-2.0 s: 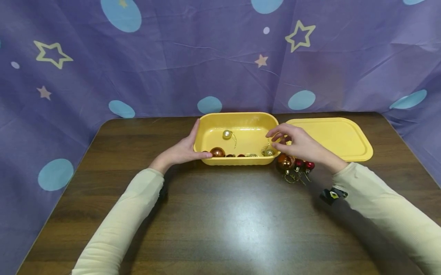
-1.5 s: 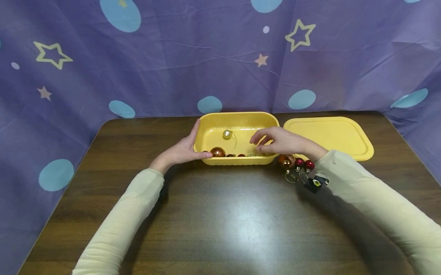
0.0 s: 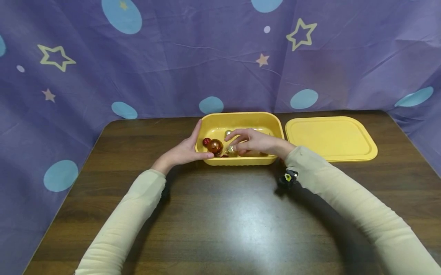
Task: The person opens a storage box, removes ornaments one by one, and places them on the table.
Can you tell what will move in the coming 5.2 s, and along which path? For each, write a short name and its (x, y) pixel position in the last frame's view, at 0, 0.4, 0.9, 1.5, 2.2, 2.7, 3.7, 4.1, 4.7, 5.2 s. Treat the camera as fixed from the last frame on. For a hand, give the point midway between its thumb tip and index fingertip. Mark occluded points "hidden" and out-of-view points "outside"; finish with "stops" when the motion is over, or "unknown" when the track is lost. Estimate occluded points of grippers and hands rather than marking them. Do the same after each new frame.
small gold glitter ball ornament: (232, 150) (238, 144) (253, 134) (268, 133) (292, 134) (309, 139) (321, 156) (325, 162) stops
right hand: (226, 145) (231, 143) (244, 135) (262, 130) (285, 132) (301, 137) (313, 155) (318, 161) stops

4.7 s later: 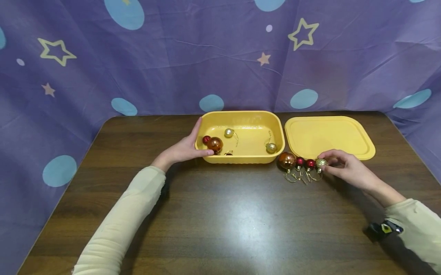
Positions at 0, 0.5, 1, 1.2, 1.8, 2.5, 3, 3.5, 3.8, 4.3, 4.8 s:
right hand: (315, 163) (314, 162) (315, 163) (315, 162) (319, 159) (304, 142) (273, 139) (245, 148) (231, 152) (219, 155) (217, 154)

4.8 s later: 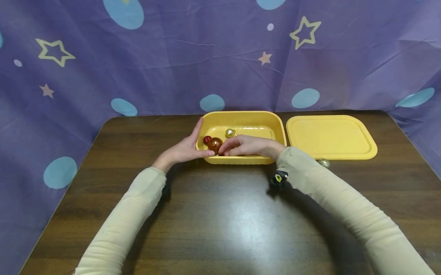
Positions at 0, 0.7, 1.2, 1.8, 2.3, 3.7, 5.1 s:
small shiny red ball ornament: hidden (227, 149) (251, 140) (276, 141) (302, 146) (338, 161) (333, 162)
right hand: (218, 155) (219, 152) (241, 140) (270, 141) (293, 147) (329, 161) (327, 163)

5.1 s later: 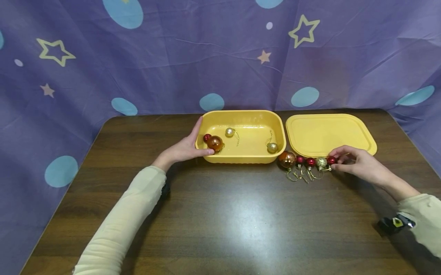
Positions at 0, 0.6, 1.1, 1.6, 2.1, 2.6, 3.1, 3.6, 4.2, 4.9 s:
large copper ball ornament: (215, 144) (215, 144) (215, 144) (215, 144) (215, 144) (215, 144) (215, 144) (214, 144) (214, 143) (227, 133)
right hand: (326, 161) (326, 149) (308, 138) (288, 136) (259, 141) (232, 145) (219, 145) (211, 142) (207, 143) (223, 132)

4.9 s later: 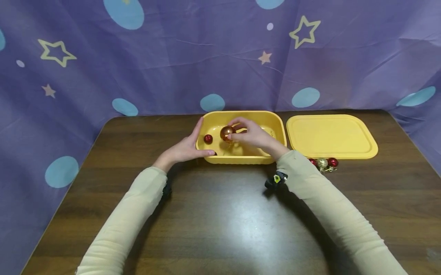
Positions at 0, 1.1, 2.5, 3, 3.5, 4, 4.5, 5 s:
large copper ball ornament: (228, 134) (263, 135) (306, 162) (303, 171) (301, 172) (295, 176) stops
right hand: (223, 132) (260, 133) (300, 161) (299, 170) (297, 170) (301, 158) (285, 146) (262, 136)

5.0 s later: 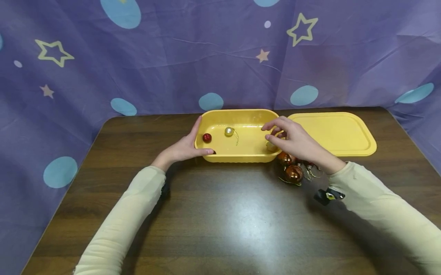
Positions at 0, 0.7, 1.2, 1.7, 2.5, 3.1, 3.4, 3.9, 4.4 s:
small dark red ball ornament: (214, 153) (214, 153) (214, 153) (214, 152) (215, 151) (221, 143) (231, 143) (257, 143) (276, 146)
right hand: (260, 134) (239, 138) (219, 148) (205, 149) (206, 153) (215, 143) (225, 142) (251, 142) (271, 145)

